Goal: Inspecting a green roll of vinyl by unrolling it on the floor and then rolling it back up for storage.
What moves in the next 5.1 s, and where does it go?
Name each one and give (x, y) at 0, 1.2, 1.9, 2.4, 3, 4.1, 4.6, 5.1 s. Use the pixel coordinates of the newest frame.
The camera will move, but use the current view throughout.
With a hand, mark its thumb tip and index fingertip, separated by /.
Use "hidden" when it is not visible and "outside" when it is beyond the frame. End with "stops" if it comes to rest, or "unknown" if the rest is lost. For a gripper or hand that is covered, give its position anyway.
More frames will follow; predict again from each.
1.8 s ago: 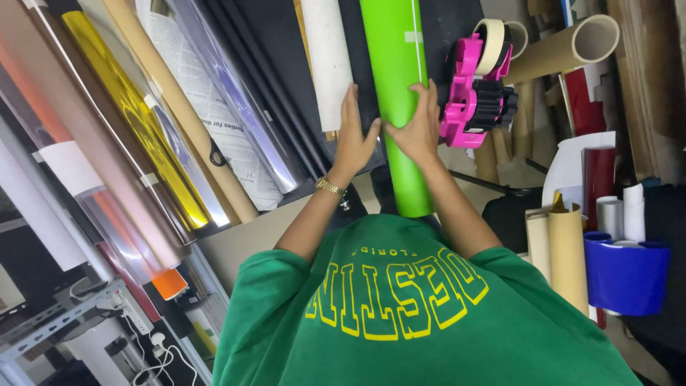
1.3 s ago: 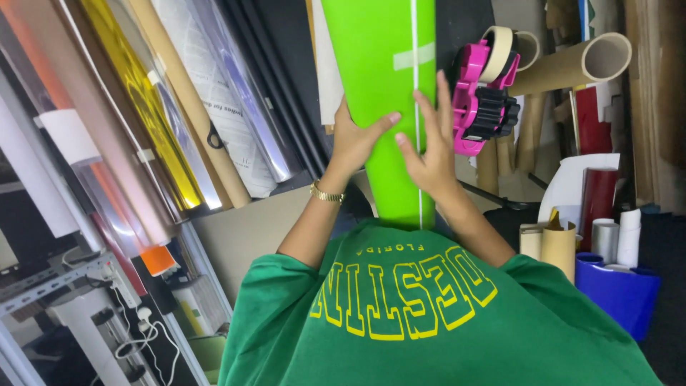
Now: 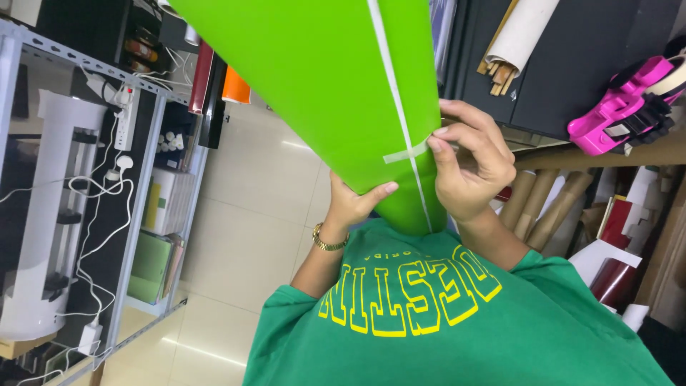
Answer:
green vinyl roll: (343, 86) (296, 98) (299, 95) (305, 94) (289, 95) (290, 97) (289, 100) (284, 102)
small strip of masking tape: (407, 153) (376, 143) (382, 155) (380, 144) (365, 141) (366, 144) (364, 144) (358, 144)
left hand: (391, 182)/(375, 145) (367, 182)/(335, 150) (376, 186)/(344, 151) (375, 178)/(338, 147) (366, 178)/(337, 151) (368, 178)/(337, 151) (366, 178)/(326, 151) (361, 176)/(326, 152)
right hand: (429, 136)/(438, 134) (411, 139)/(413, 141) (404, 123)/(409, 122) (408, 118)/(412, 136) (381, 116)/(390, 113) (391, 126)/(394, 127) (384, 120)/(382, 121) (383, 133)/(381, 140)

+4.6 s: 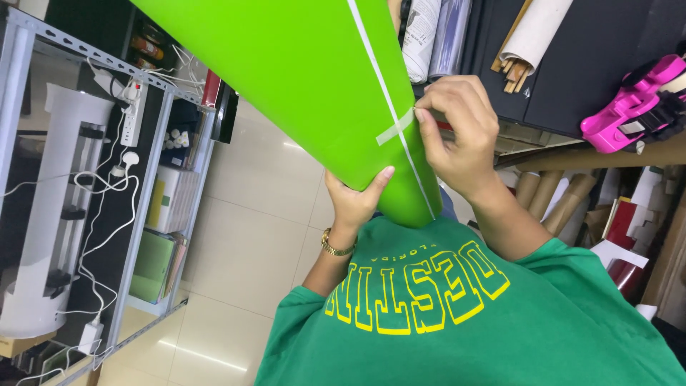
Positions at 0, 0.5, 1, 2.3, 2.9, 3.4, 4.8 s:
green vinyl roll: (316, 86) (311, 87) (313, 88) (331, 99) (297, 50) (360, 66) (455, 92)
small strip of masking tape: (396, 129) (390, 129) (378, 128) (380, 138) (422, 168) (657, 161) hidden
left hand: (389, 168)/(350, 139) (385, 165)/(350, 140) (375, 152)/(342, 133) (383, 153)/(349, 136) (382, 137)/(338, 124) (395, 112)/(363, 91) (487, 115)/(437, 104)
right hand: (418, 104)/(416, 105) (417, 117)/(413, 124) (400, 141)/(398, 145) (391, 146)/(395, 163) (430, 172)/(442, 178) (664, 168)/(681, 173) (667, 145)/(654, 151)

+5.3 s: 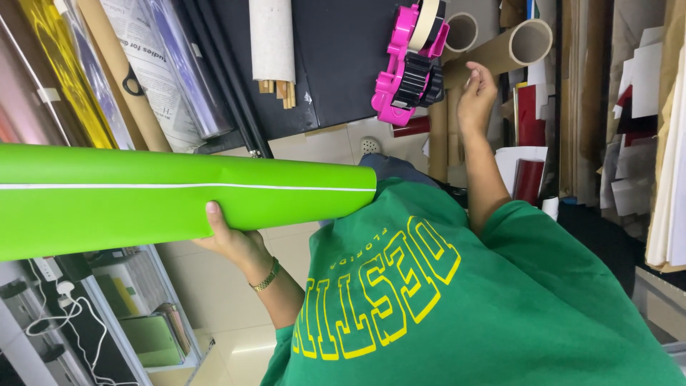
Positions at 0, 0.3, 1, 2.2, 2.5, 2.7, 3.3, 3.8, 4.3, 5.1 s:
green vinyl roll: (171, 197) (173, 198) (173, 203) (167, 203) (168, 203) (169, 199) (176, 190) (175, 195) (172, 194) (120, 297)
left hand: (212, 205)/(177, 203) (213, 205)/(177, 202) (200, 202)/(184, 215) (205, 210)/(172, 210) (206, 210)/(173, 206) (193, 199)/(178, 210) (202, 191)/(186, 202) (200, 199)/(188, 208) (198, 197)/(184, 205) (208, 301)/(189, 284)
right hand: (478, 71)/(466, 63) (462, 76)/(461, 69) (440, 81)/(438, 76) (442, 72)/(443, 76) (442, 86)/(438, 82) (442, 88)/(437, 88) (440, 88)/(439, 83) (438, 94)/(440, 83) (445, 86)/(447, 96) (232, 313)/(227, 311)

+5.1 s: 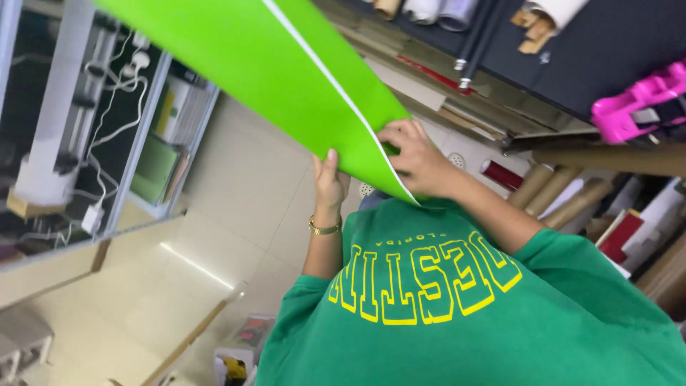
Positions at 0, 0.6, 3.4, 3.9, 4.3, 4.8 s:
green vinyl roll: (289, 75) (254, 134) (297, 256) (322, 230) (345, 228) (347, 201)
left hand: (326, 149)/(318, 123) (276, 181)/(237, 160) (182, 215)/(183, 202) (310, 266)/(308, 244) (341, 245)/(333, 225) (350, 215)/(346, 213)
right hand: (376, 166)/(374, 162) (288, 151)/(278, 141) (313, 255)/(288, 260) (337, 234)/(318, 219) (366, 216)/(375, 204) (353, 200)/(335, 187)

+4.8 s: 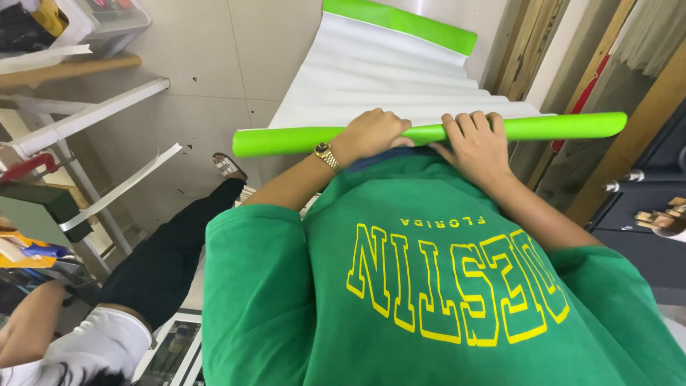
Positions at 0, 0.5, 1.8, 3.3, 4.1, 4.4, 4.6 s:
green vinyl roll: (427, 134) (416, 136) (428, 127) (438, 127) (444, 118) (441, 122) (447, 118)
left hand: (409, 144)/(404, 132) (395, 144)/(403, 123) (422, 132)/(427, 119) (416, 133)/(426, 118) (430, 130)/(435, 111) (429, 131)/(430, 113) (423, 128)/(440, 107)
right hand: (434, 144)/(446, 119) (428, 154)/(442, 149) (432, 144)/(442, 127) (437, 143)/(439, 126) (436, 134)/(450, 110) (434, 138)/(441, 115) (438, 136)/(448, 110)

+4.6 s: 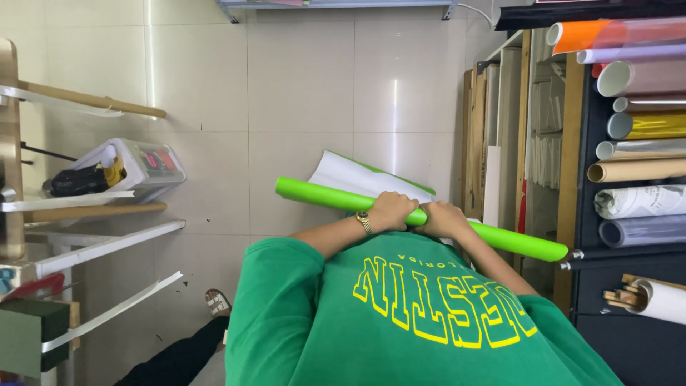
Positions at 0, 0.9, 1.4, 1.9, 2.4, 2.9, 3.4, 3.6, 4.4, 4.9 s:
green vinyl roll: (418, 217) (416, 222) (420, 223) (415, 219) (415, 223) (420, 212) (418, 208) (420, 204) (414, 201) (411, 199)
left hand: (401, 224)/(411, 209) (400, 221)/(410, 215) (410, 233)/(408, 214) (402, 227)/(403, 216) (398, 225)/(407, 217) (405, 210)/(411, 204) (406, 209)/(413, 200) (406, 203)/(414, 198) (400, 203)/(408, 195) (402, 205)/(404, 194)
right hand: (414, 230)/(418, 213) (410, 232)/(413, 222) (409, 231)/(415, 218) (411, 231)/(416, 212) (411, 234)/(413, 216) (415, 223)/(419, 208) (416, 223)/(421, 199) (416, 219)/(417, 202) (412, 218)/(410, 199) (414, 216)/(412, 194)

